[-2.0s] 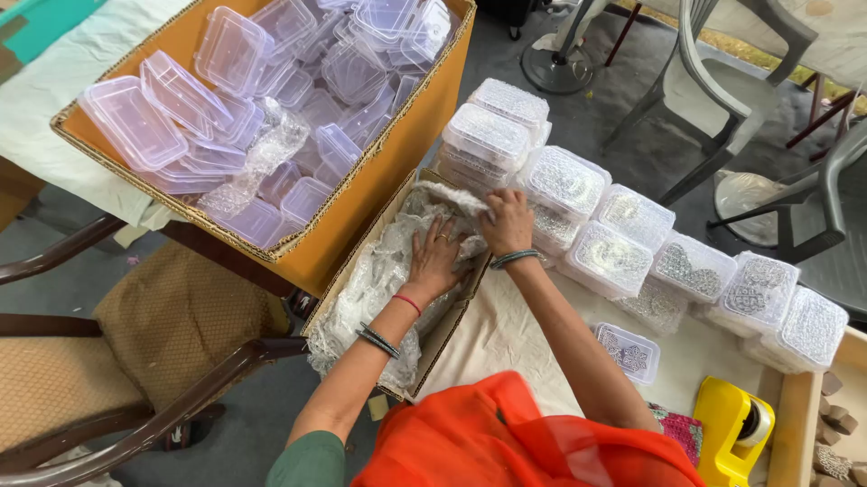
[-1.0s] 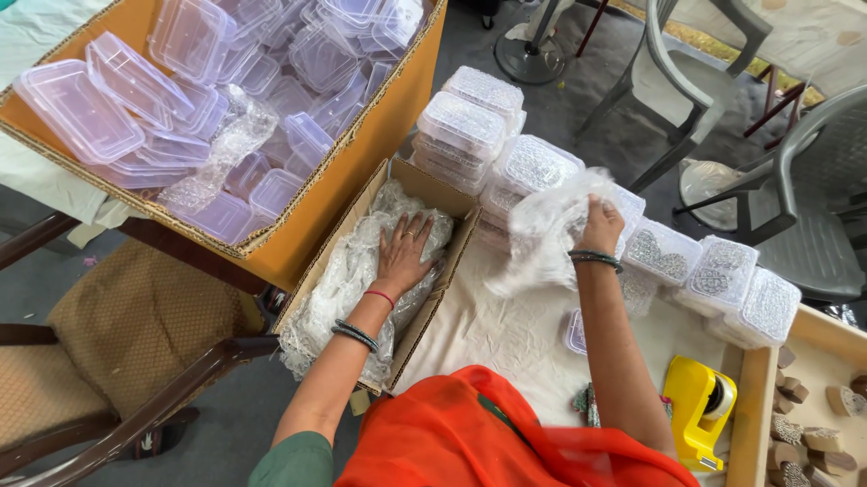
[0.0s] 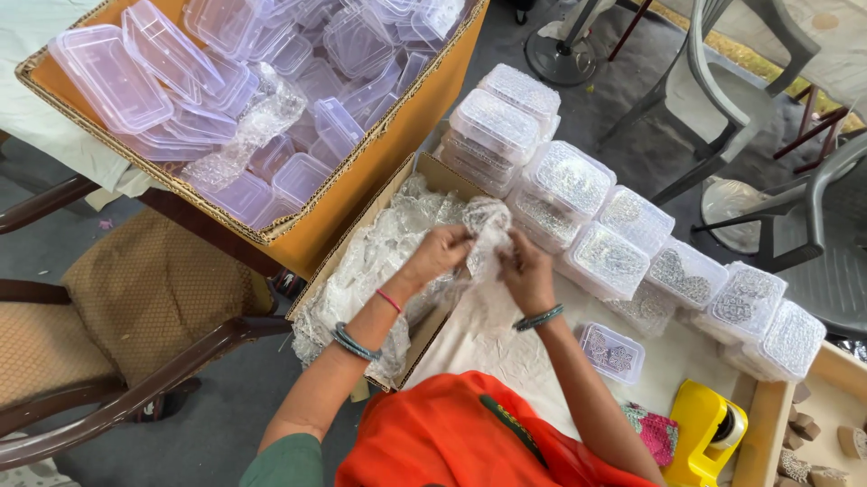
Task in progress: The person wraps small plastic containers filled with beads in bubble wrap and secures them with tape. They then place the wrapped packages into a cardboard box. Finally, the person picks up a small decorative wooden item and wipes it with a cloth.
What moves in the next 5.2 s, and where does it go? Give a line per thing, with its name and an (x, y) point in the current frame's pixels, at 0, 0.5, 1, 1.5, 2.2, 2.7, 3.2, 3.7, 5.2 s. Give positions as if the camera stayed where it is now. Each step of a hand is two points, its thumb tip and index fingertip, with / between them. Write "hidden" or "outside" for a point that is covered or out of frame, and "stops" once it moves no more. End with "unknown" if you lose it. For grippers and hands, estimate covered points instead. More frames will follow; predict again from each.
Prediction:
clear bubble wrap sheet: hidden hidden hidden (414, 278) (428, 269) (467, 275) (533, 298) (563, 398) (531, 389)
small crumpled bubble wrap piece: (485, 237) (428, 222) (426, 206) (426, 206) hidden hidden hidden hidden hidden
bunch of loose bubble wrap: (375, 287) (375, 287) (369, 296) (395, 294) (398, 283) (404, 274) (395, 272) (370, 259) (384, 275)
left hand: (474, 243)/(483, 240) (437, 274)/(449, 257) (356, 238)/(363, 221) (403, 234)/(413, 227) (391, 262)/(406, 223) (387, 254)/(390, 207) (403, 273)/(405, 252) (370, 272)/(366, 271) (557, 364)/(555, 359)
right hand: (500, 252)/(504, 232) (437, 231)/(438, 209) (425, 241)/(433, 230) (476, 246)/(469, 242) (434, 292)/(430, 272) (536, 296)/(531, 282) (604, 316)/(593, 307) (625, 378)/(618, 373) (577, 414)/(609, 392)

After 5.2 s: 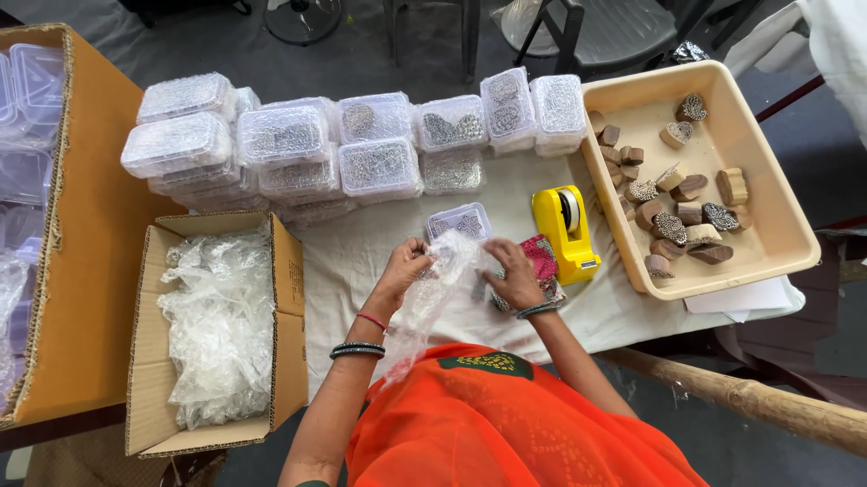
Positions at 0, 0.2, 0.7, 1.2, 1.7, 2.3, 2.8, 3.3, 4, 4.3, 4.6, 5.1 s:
clear bubble wrap sheet: (433, 291) (447, 300) (433, 295) (427, 295) (463, 293) (464, 297) (453, 269) (448, 234) stops
pink and grey patterned cloth: (534, 271) (534, 271) (537, 284) (528, 296) stops
left hand: (434, 257)/(430, 254) (420, 277)/(421, 262) (413, 266)/(423, 248) (424, 278)/(447, 258) (429, 275)/(429, 257) (445, 287)/(443, 280) (400, 235)/(391, 231) (392, 232)/(395, 231) (404, 277)/(380, 247) (406, 266)/(389, 256) (398, 262)/(398, 259) (418, 251)/(421, 231)
right hand: (483, 276)/(490, 240) (506, 255)/(500, 253) (534, 301)/(527, 286) (461, 273)/(451, 223) (490, 255)/(487, 246) (498, 263)/(496, 244) (498, 222)/(501, 215) (494, 208)/(496, 200) (472, 267)/(480, 221) (474, 269)/(483, 219) stops

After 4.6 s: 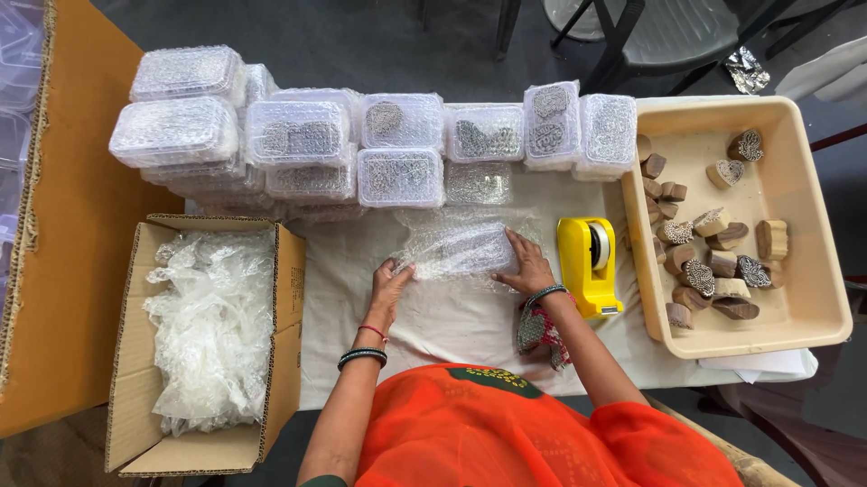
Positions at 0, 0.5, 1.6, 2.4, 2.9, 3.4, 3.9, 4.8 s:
clear bubble wrap sheet: (467, 246) (466, 244) (476, 248) (459, 267) (459, 265) (464, 254) stops
left hand: (414, 265)/(413, 261) (437, 261)/(443, 241) (458, 280)/(447, 222) (416, 254)/(405, 253) (381, 283)/(373, 272) (443, 277)/(444, 255) (455, 253)/(455, 231) (460, 283)/(458, 244)
right hand: (493, 279)/(507, 227) (496, 281)/(506, 226) (490, 282)/(498, 219) (516, 248)/(532, 234) (548, 266)/(554, 244) (486, 277)/(488, 271) (483, 231)/(481, 209) (474, 230)/(470, 211)

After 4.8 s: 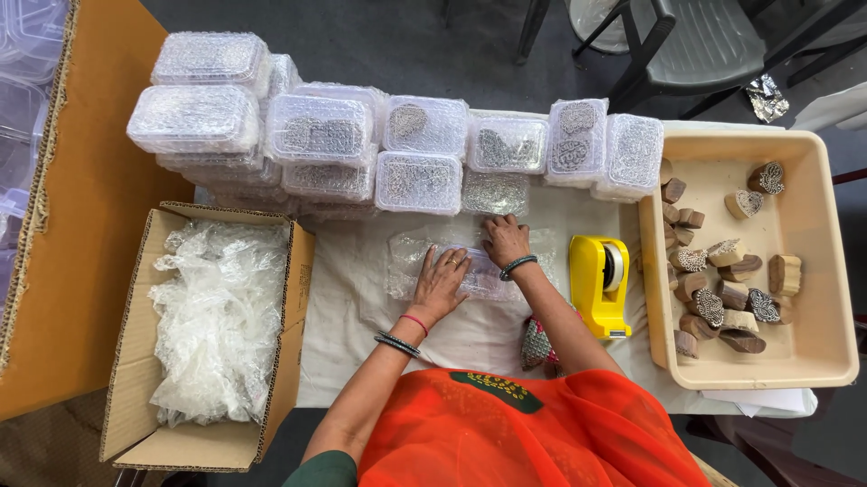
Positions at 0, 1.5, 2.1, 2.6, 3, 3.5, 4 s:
left hand: (467, 297)/(469, 257) (452, 279)/(450, 273) (452, 272)/(452, 267) (452, 273)/(455, 269) (454, 274)/(454, 262) (434, 262)/(447, 243) (438, 275)/(444, 268)
right hand: (485, 243)/(483, 224) (486, 282)/(490, 281) (486, 284)/(494, 277) (488, 284)/(495, 281) (488, 279)/(493, 270) stops

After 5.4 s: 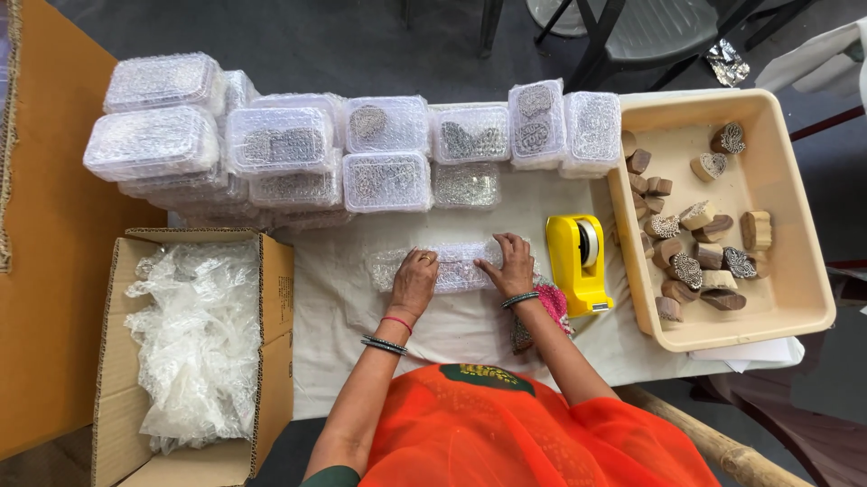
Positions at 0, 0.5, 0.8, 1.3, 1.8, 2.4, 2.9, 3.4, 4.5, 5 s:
strip of clear tape: hidden hidden hidden hidden hidden (609, 311) (604, 308) (552, 293) (462, 260) hidden
right hand: (476, 261)/(495, 235) (477, 257)/(485, 244) (483, 260)/(492, 246) (611, 285)/(612, 283) (602, 288)/(602, 287) (611, 310)/(610, 315) (601, 308)/(601, 311) (550, 295)/(555, 298) (459, 261)/(481, 267) (497, 285)/(508, 289)

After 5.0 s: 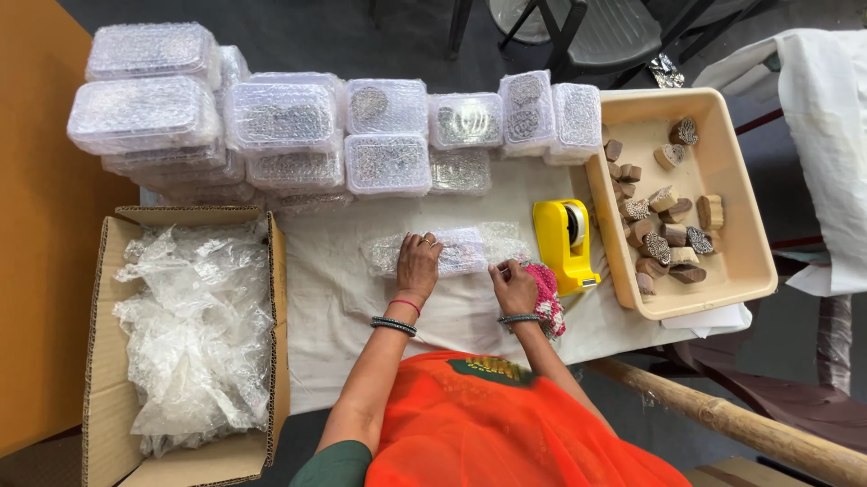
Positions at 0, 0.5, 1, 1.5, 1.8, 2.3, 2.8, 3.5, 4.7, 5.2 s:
left hand: (435, 253)/(441, 248) (445, 260)/(448, 242) (475, 277)/(477, 242) (472, 269)/(475, 243) (473, 266)/(476, 228) (469, 271)/(475, 236) (470, 270)/(478, 235) (471, 268)/(485, 226) (469, 271)/(475, 235) (468, 275)/(475, 242)
right hand: (489, 268)/(500, 272) (496, 275)/(501, 269) (487, 264)/(483, 247) (484, 253)/(475, 225) (487, 253)/(482, 237) (482, 251)/(477, 226) (492, 276)/(491, 266) (478, 251)/(483, 252) (484, 253)/(485, 240) (492, 243)/(493, 236)

